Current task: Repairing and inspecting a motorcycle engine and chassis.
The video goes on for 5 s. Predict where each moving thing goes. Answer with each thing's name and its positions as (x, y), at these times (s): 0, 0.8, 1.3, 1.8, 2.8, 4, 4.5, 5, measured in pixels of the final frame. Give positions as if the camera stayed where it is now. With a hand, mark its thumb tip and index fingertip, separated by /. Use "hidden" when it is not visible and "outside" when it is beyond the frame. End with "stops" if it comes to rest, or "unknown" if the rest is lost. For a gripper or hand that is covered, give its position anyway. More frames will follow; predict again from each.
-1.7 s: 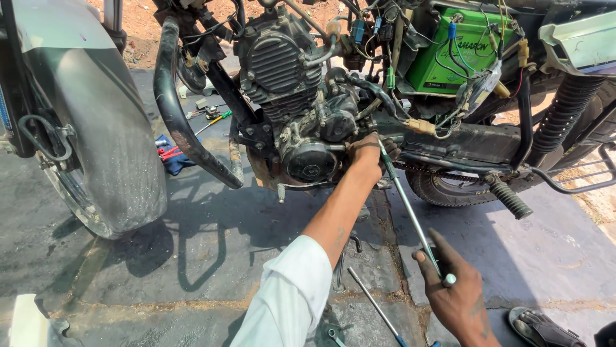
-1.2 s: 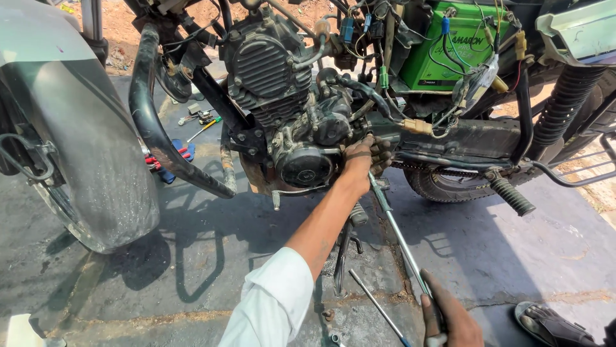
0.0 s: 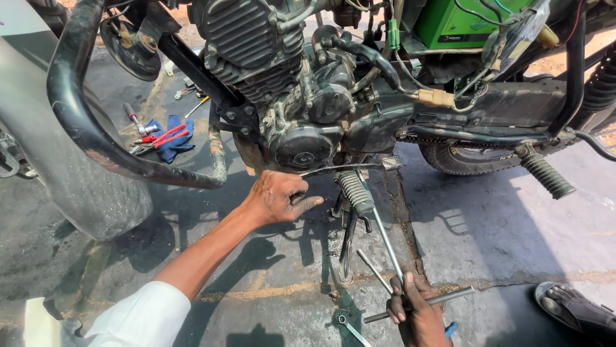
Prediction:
steel T-handle socket wrench: (385, 241) (366, 238) (361, 239) (367, 237) (377, 226) (369, 231) (371, 230) (372, 225)
left hand: (320, 199)/(291, 198) (315, 190)/(294, 191) (308, 176)/(297, 166) (306, 186)/(294, 169) (391, 242)/(383, 243) (375, 227)/(381, 238) (376, 224)/(382, 233) (378, 221)/(382, 227)
right hand: (408, 276)/(393, 267) (384, 277)/(375, 262) (373, 277)/(358, 265) (380, 269)/(363, 260) (392, 283)/(392, 252) (386, 300)/(387, 291) (385, 302)/(393, 285) (406, 287)/(385, 287)

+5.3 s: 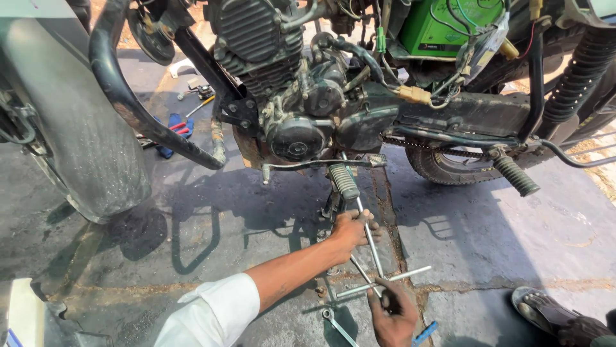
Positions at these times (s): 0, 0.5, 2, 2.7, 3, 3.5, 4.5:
steel T-handle socket wrench: (365, 220) (366, 223) (359, 229) stops
left hand: (367, 210)/(371, 218) (366, 210)/(369, 215) (365, 207)/(368, 210) (366, 214)/(371, 219) (365, 212)/(370, 218) (366, 208)/(371, 213) (352, 210)/(359, 211)
right hand: (376, 290)/(381, 281) (372, 294)/(381, 293) (366, 288)/(371, 262) (362, 306)/(361, 293) (372, 295)/(382, 279) (401, 289)/(365, 296) (366, 280)/(372, 267)

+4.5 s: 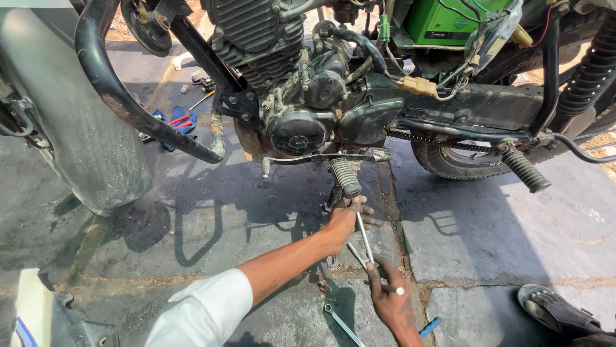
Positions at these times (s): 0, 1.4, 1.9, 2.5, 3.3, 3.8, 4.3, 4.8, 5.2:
steel T-handle socket wrench: (361, 224) (395, 202) (380, 207) (392, 211) (356, 283) stops
left hand: (353, 201)/(360, 202) (302, 105)/(249, 123) (299, 116)/(255, 123) (308, 124)/(259, 122) (325, 168)/(293, 136) (338, 196)/(326, 175) (343, 196)/(341, 173) (343, 197)/(345, 170) (346, 193)/(344, 166)
right hand: (366, 271)/(372, 258) (412, 231)/(411, 229) (388, 230)/(380, 226) (400, 221)/(385, 222) unknown

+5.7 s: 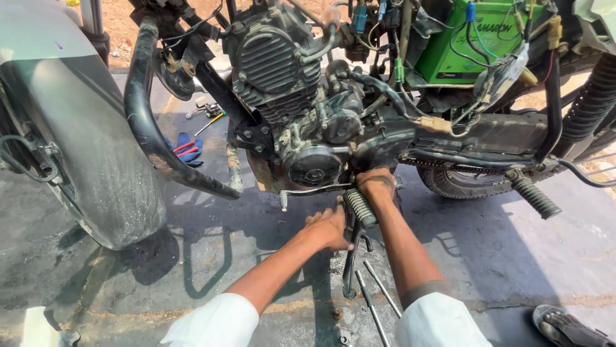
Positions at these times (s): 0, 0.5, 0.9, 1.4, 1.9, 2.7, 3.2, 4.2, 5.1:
black engine sprocket cover: (381, 147) (395, 147) (397, 150) (400, 149) (394, 150) (393, 149) (391, 146) (392, 138) (394, 139)
left hand: (355, 241)/(339, 205) (376, 161)/(383, 148) (387, 166)/(393, 142) (385, 155)/(387, 146) (367, 156)/(387, 126) (359, 161)/(383, 136) (363, 160)/(380, 135) (369, 160)/(378, 137) (370, 161)/(378, 138)
right hand: (361, 175)/(372, 178) (358, 178)/(371, 177) (350, 178)/(364, 171) (353, 167)/(370, 173) (357, 180)/(366, 180) (358, 179)/(373, 182) (352, 175)/(371, 176) (358, 172)/(367, 169) (355, 170)/(364, 160)

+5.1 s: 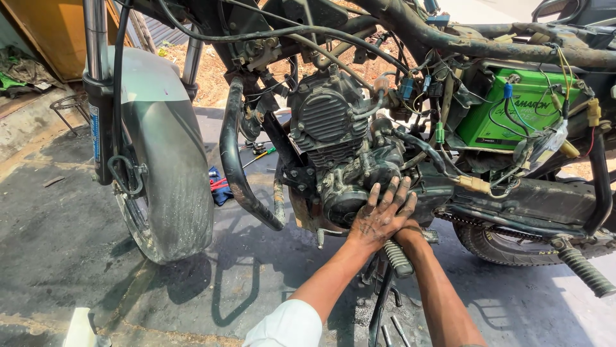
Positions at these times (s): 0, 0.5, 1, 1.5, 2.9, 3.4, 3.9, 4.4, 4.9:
black engine sprocket cover: (428, 196) (428, 197) (414, 197) (415, 200) (421, 202) (420, 202) (429, 198) (442, 198) (445, 191)
left hand: (404, 215)/(413, 194) (404, 219)/(414, 197) (377, 262)/(385, 253) (371, 235)/(370, 240) (388, 231)/(391, 228) (368, 234)/(363, 237) (437, 246)/(442, 231) (437, 195)/(443, 187) (431, 193)/(434, 189)
right hand: (386, 220)/(395, 211) (385, 224)/(388, 207) (387, 218)/(400, 217) (399, 223)/(412, 220) (430, 203)/(432, 207) (418, 235)/(415, 233) (408, 235)/(413, 229) (410, 232)/(418, 226) (400, 237)/(417, 226)

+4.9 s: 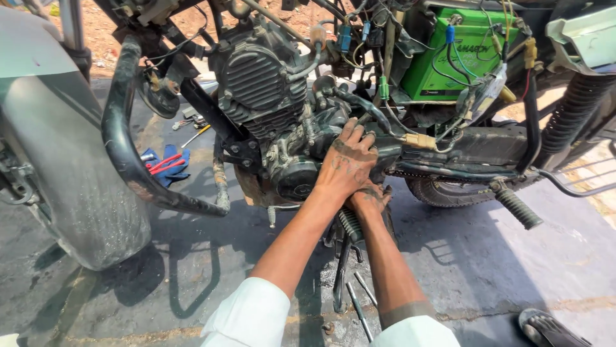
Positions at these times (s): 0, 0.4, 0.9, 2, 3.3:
black engine sprocket cover: (385, 154) (377, 162) (386, 165) (386, 166) (417, 168)
left hand: (367, 160)/(370, 155) (365, 165)/(367, 158) (375, 165)/(379, 157) (370, 171)/(375, 166) (460, 182)/(464, 171)
right hand: (348, 203)/(364, 190) (356, 213)/(374, 207) (390, 206)/(410, 202) (348, 196)/(362, 188) (431, 188)/(449, 170)

